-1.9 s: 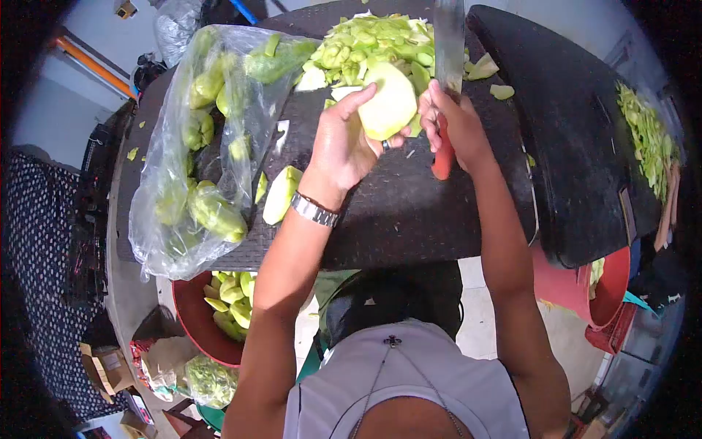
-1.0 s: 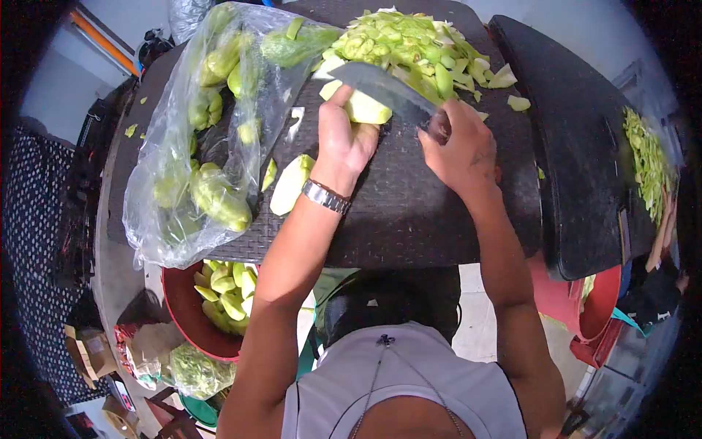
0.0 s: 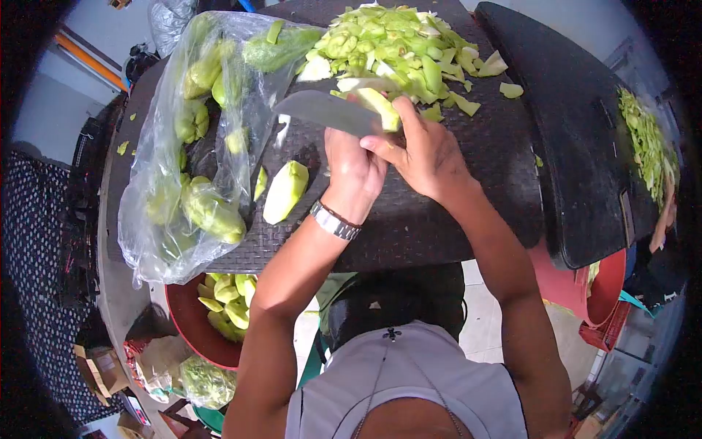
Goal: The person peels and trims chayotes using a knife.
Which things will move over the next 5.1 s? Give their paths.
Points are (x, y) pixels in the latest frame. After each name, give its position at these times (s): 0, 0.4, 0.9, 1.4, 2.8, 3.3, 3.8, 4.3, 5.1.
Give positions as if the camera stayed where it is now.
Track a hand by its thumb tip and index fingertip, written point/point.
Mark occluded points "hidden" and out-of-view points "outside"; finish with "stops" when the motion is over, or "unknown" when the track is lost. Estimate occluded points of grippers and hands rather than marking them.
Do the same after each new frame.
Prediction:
knife with red handle: (356, 121) (373, 70) (421, 76) (429, 87) (419, 178) (411, 159) (402, 162) (384, 155) (358, 162)
peeled chayote half: (377, 108) (373, 112) (360, 106) (351, 106) (357, 111) (376, 125) (366, 121) (339, 112) (338, 104)
left hand: (350, 99)/(364, 92) (350, 96)/(359, 86) (328, 79)/(366, 75) (317, 77)/(359, 71) (330, 76)/(368, 79) (356, 88)/(388, 90) (344, 87)/(376, 84) (304, 84)/(344, 71) (292, 85)/(344, 71)
right hand: (366, 143)/(391, 109) (376, 97)/(400, 89) (408, 56)/(410, 70) (423, 85)/(420, 84) (422, 196)/(424, 140) (412, 177)/(420, 124) (399, 177)/(411, 123) (392, 184)/(381, 189) (374, 201)/(395, 198)

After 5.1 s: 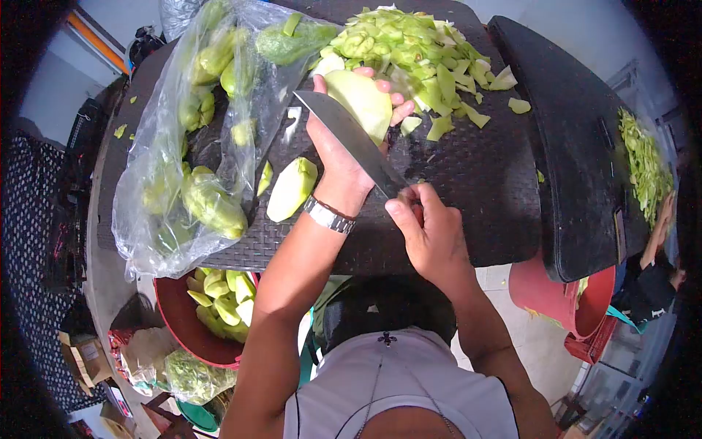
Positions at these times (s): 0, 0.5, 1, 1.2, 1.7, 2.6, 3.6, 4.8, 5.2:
knife with red handle: (373, 165) (378, 148) (414, 131) (415, 132) (378, 159) (410, 144) (414, 84) (422, 72) (407, 68)
peeled chayote half: (360, 104) (375, 110) (373, 112) (359, 108) (359, 106) (370, 118) (390, 113) hidden hidden
peeled chayote half: (292, 189) (292, 189) (292, 189) (292, 189) (292, 189) (292, 189) (292, 189) (292, 189) (328, 187)
left hand: (314, 79)/(369, 72) (323, 88)/(378, 80) (338, 76)/(376, 76) (317, 77)/(365, 73) (313, 80)/(364, 75) (336, 79)/(380, 86) (373, 80)/(407, 90) (261, 220)/(245, 200) (345, 210)/(323, 171)
right hand: (388, 206)/(406, 204) (390, 183)/(406, 187) (445, 135)/(418, 189) (431, 153)/(412, 179) (398, 195)/(408, 199) (439, 147)/(399, 190) (390, 144)/(422, 112) (408, 95)/(418, 97) (406, 100)/(420, 95)

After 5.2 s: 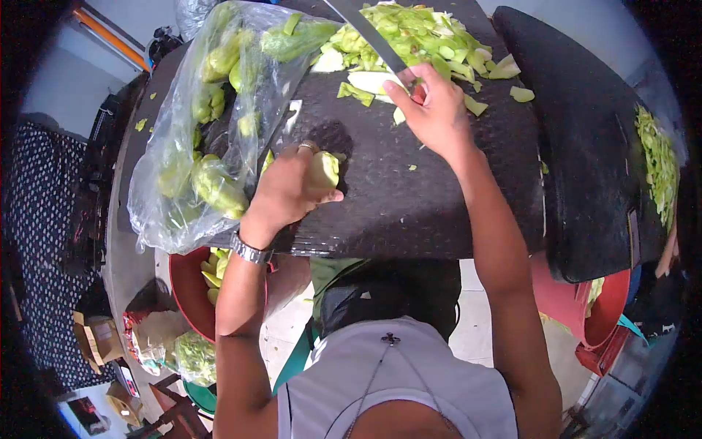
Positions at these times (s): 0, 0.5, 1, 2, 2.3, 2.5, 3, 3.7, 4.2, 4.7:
knife with red handle: (389, 57) (369, 74) (347, 112) (416, 61) (374, 99) (380, 134) (383, 145) (386, 138) (377, 141) (365, 131)
peeled chayote half: (321, 172) (354, 106) (358, 105) (338, 96) (333, 94) (335, 96) (336, 102) (366, 119) (358, 123) (333, 109)
left hand: (336, 194)/(316, 157) (378, 111)/(369, 83) (369, 117)/(363, 95) (306, 70)/(353, 68) (302, 70)/(343, 62) (306, 72)/(341, 64) (307, 74)/(339, 72) (333, 86)/(373, 90) (339, 87)/(370, 94) (293, 82)/(345, 79)
right hand: (389, 87)/(405, 83) (380, 108)/(401, 91) (365, 130)/(392, 110) (414, 66)/(419, 93) (388, 104)/(383, 123) (384, 149)/(387, 151) (383, 170)/(393, 171) (380, 152)/(387, 140) (380, 142)/(378, 133) (355, 166)/(387, 170)

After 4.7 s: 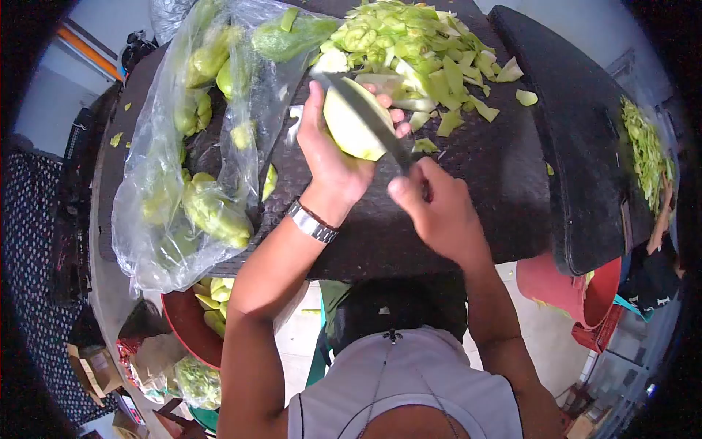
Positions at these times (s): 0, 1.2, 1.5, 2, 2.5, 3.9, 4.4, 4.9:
knife with red handle: (393, 145) (347, 126) (376, 94) (417, 82) (420, 102) (394, 158) (443, 92) (412, 127)
peeled chayote half: (356, 120) (359, 120) (360, 98) (358, 107) (343, 98) (370, 127) (353, 110) (348, 117)
left hand: (308, 87)/(371, 84) (315, 99)/(360, 93) (378, 98)/(372, 77) (341, 81)/(370, 78) (307, 66)/(356, 61) (338, 90)/(375, 97) (316, 81)/(365, 73) (307, 83)/(359, 81)
right hand: (388, 185)/(414, 185) (366, 143)/(373, 149) (397, 82)/(387, 151) (410, 84)/(402, 115) (421, 117)/(410, 119) (392, 159)/(387, 164) (444, 103)/(458, 113) (406, 154)/(423, 155)

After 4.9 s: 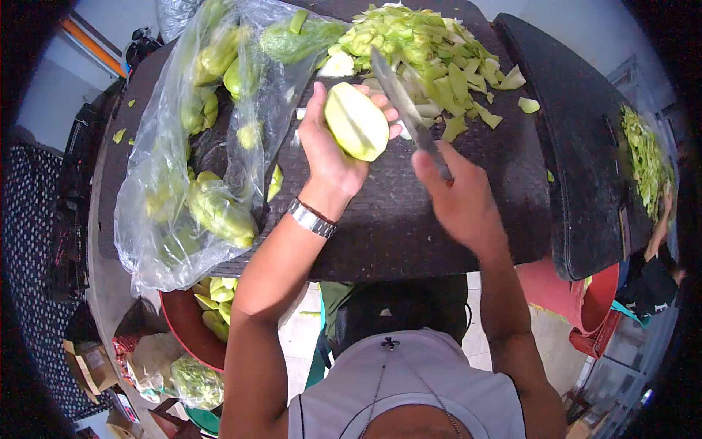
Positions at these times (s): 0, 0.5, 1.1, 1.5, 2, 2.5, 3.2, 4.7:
knife with red handle: (419, 132) (354, 164) (344, 143) (391, 103) (436, 90) (420, 127) (419, 172) (407, 163)
peeled chayote half: (356, 121) (347, 119) (357, 124) (377, 113) (374, 109) (367, 123) (367, 124) (382, 152)
left hand: (317, 86)/(368, 86) (300, 90)/(353, 89) (308, 103)/(364, 96) (393, 110)/(392, 82) (382, 120)/(389, 87) (337, 85)/(378, 86) (342, 85)/(375, 88) (374, 100)/(398, 109)
right hand: (413, 159)/(428, 160) (364, 195)/(398, 199) (357, 164)/(380, 165) (412, 107)/(391, 154) (411, 115)/(419, 135) (419, 147)/(416, 159) (422, 189)/(427, 189) (407, 165)/(394, 165)

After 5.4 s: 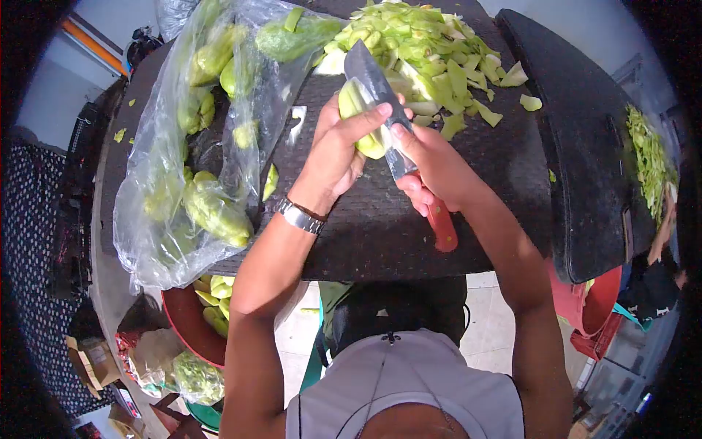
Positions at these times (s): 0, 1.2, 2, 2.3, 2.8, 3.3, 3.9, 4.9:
knife with red handle: (395, 137) (396, 143) (409, 128) (363, 138) (351, 151) (357, 115) (373, 104) (355, 117)
peeled chayote half: (362, 119) (365, 124) (368, 122) (347, 119) (343, 114) (354, 90) (350, 99) (344, 101)
left hand: (385, 106)/(393, 92) (389, 121)/(395, 101) (334, 82)/(377, 89) (309, 89)/(350, 82) (296, 96)/(341, 88) (301, 78)/(350, 62) (321, 73)/(367, 70) (281, 80)/(356, 74)
right hand: (396, 126)/(387, 151) (396, 132)/(389, 152) (405, 125)/(400, 137) (375, 177)/(385, 143) (361, 176)/(398, 168) (377, 135)/(406, 143) (385, 125)/(397, 161) (379, 136)/(396, 153)

